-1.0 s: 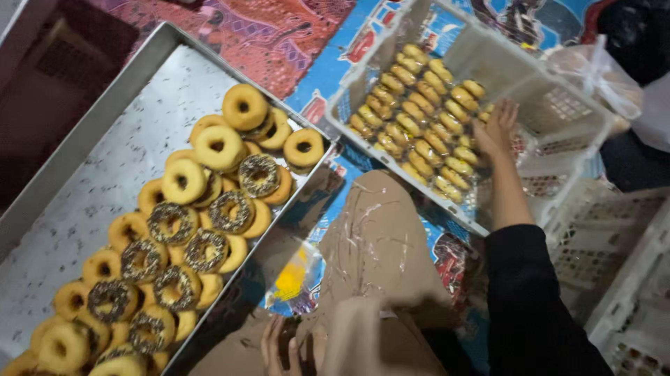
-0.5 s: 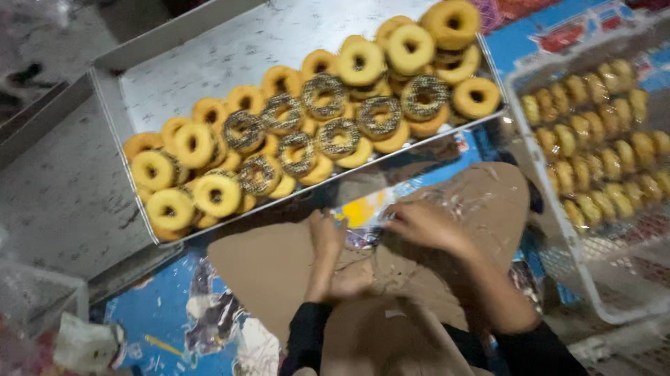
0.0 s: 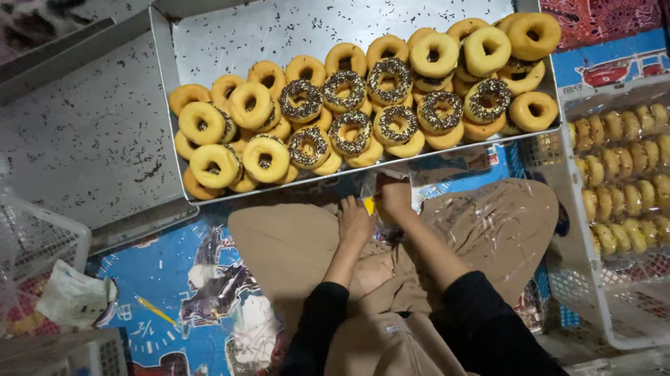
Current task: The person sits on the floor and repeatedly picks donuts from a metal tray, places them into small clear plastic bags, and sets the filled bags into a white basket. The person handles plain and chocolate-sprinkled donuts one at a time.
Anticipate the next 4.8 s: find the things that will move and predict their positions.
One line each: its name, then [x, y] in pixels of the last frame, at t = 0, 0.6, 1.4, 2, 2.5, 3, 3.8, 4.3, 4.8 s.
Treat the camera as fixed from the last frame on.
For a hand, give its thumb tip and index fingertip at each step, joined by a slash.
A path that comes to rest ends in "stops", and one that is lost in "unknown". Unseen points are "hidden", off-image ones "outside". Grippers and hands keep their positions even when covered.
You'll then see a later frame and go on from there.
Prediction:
yellow donut with chocolate-sprinkled side: [265, 160] [265, 160] [287, 228] [310, 227] [388, 249] [373, 261] [324, 216] [332, 204] [340, 192]
small clear plastic bag with yellow label: [377, 198] [379, 206] [242, 239] [302, 235] [388, 255] [378, 266] [324, 219] [332, 205] [340, 193]
small clear plastic bag with yellow label: hidden hidden hidden hidden hidden hidden [379, 203] [384, 206] [265, 250]
left hand: [375, 214]/[357, 200] [404, 261]/[404, 240] [211, 244]/[229, 221] [296, 236]/[280, 219] [381, 290]/[378, 280] [369, 292]/[368, 284] [306, 217]/[304, 217] [381, 195]/[375, 197] [224, 269]/[228, 242]
right hand: [375, 195]/[378, 187] [392, 249]/[378, 220] [285, 263]/[275, 209] [322, 254]/[319, 239] [401, 261]/[393, 254] [437, 201]/[444, 197] [366, 198]/[379, 193] [389, 218]/[383, 209] [288, 312]/[260, 269]

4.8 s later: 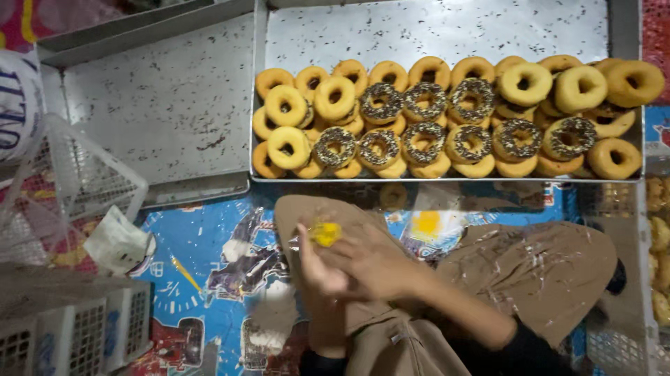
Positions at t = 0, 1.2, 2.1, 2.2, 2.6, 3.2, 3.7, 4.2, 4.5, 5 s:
yellow donut with chocolate-sprinkled side: [288, 147] [415, 221] [445, 272] [412, 266] [369, 229] [404, 193] [428, 201] stops
chocolate-sprinkled donut: [571, 138] [571, 138] [571, 138] [571, 138] [571, 138] [571, 138] [571, 138] [572, 129] [487, 246] [443, 227]
small clear plastic bag with yellow label: [323, 234] [411, 228] [449, 272] [412, 269] [370, 231] [405, 194] [429, 202] stops
small clear plastic bag with yellow label: hidden hidden hidden hidden hidden [440, 208] [504, 221] [401, 215] [407, 216] [442, 226]
left hand: [283, 243]/[290, 219] [393, 231]/[378, 212] [439, 284]/[436, 278] [391, 245]/[393, 244] [359, 226]/[349, 236] [395, 197]/[384, 200] [489, 258]/[478, 226] [378, 206]/[393, 204] [386, 207]/[403, 198] [428, 231]/[397, 206]
right hand: [339, 298]/[322, 251] [438, 249]/[440, 237] [548, 225]/[553, 201] [502, 253]/[510, 230] [383, 234]/[380, 244] [435, 215]/[438, 215] [471, 256]/[487, 222] [556, 145]/[607, 137] [503, 266]/[524, 231] [474, 243]/[475, 232]

